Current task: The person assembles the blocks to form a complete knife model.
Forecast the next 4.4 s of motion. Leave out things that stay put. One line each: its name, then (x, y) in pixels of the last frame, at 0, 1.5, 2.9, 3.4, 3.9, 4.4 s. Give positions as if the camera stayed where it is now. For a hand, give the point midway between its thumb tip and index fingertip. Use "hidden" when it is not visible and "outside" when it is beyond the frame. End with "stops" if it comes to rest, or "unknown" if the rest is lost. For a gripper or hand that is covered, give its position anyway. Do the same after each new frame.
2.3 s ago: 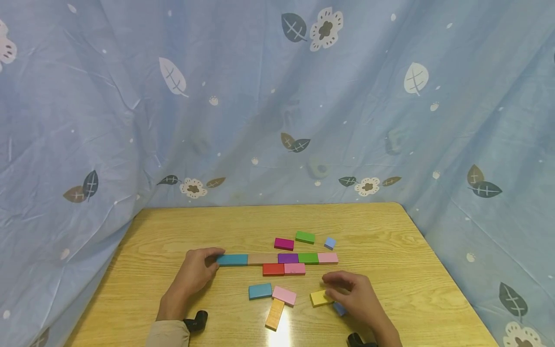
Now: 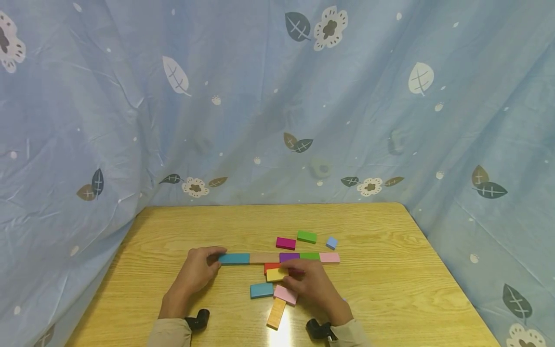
right hand: (283, 278) (278, 282) (310, 280) (322, 287) (301, 294) (293, 300)

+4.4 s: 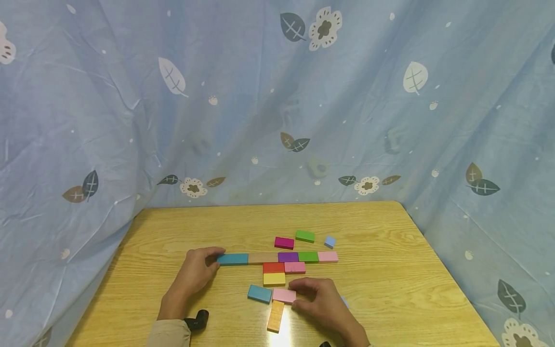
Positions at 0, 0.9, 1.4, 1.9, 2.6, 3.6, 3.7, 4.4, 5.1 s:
light pink block: (284, 296) (306, 279) (300, 277) stops
right hand: (291, 299) (314, 280) (308, 277) (306, 278) (302, 277) (306, 274) (308, 275) (288, 291) (269, 297)

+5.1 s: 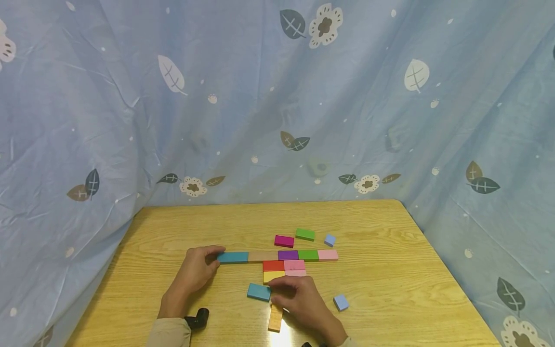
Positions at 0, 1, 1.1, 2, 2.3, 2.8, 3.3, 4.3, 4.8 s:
short teal block: (259, 292) (263, 301) (267, 302) (275, 293) (275, 294) (274, 290) stops
orange block: (275, 317) (282, 326) (285, 328) stops
left hand: (222, 258) (222, 258) (222, 258) (222, 258) (222, 258) (222, 258) (222, 258) (254, 264) (274, 286)
right hand: (270, 295) (270, 303) (274, 305) (283, 296) (282, 297) (279, 294) (279, 293) (296, 296) (288, 314)

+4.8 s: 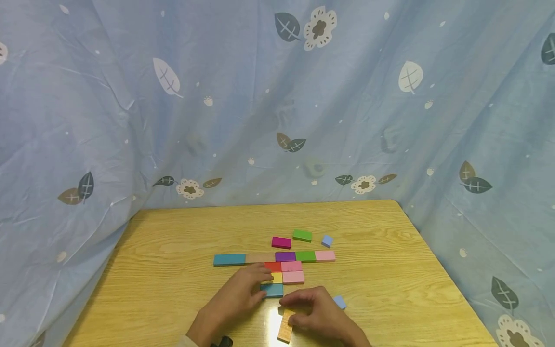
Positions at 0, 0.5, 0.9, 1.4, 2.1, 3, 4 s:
orange block: (286, 326) (287, 326) (290, 330) (288, 331) (291, 322) (298, 292) (295, 289)
right hand: (285, 315) (287, 319) (288, 322) (289, 325) (298, 318) (306, 292) (301, 291)

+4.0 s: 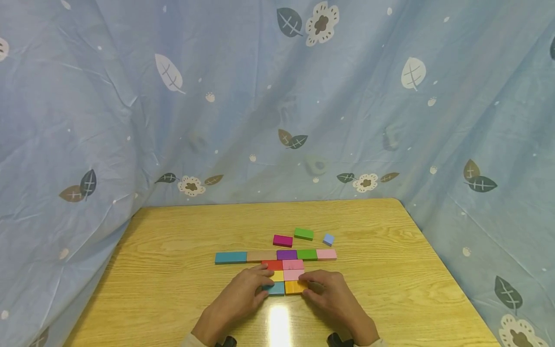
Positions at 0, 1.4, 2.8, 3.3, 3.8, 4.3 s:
left hand: (273, 291) (274, 291) (287, 292) stops
right hand: (303, 289) (300, 287) (328, 235) (322, 229) (315, 227) (312, 231)

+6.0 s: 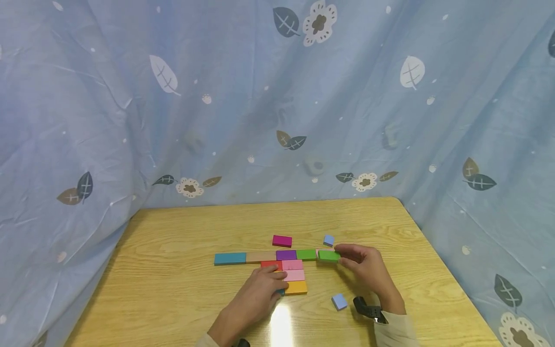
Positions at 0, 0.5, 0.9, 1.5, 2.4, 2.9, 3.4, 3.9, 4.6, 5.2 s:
green block: (330, 256) (317, 263) stops
right hand: (339, 256) (325, 262) (322, 263) (320, 264) (319, 260) (315, 236) (301, 230) (291, 236) (288, 241) (295, 237)

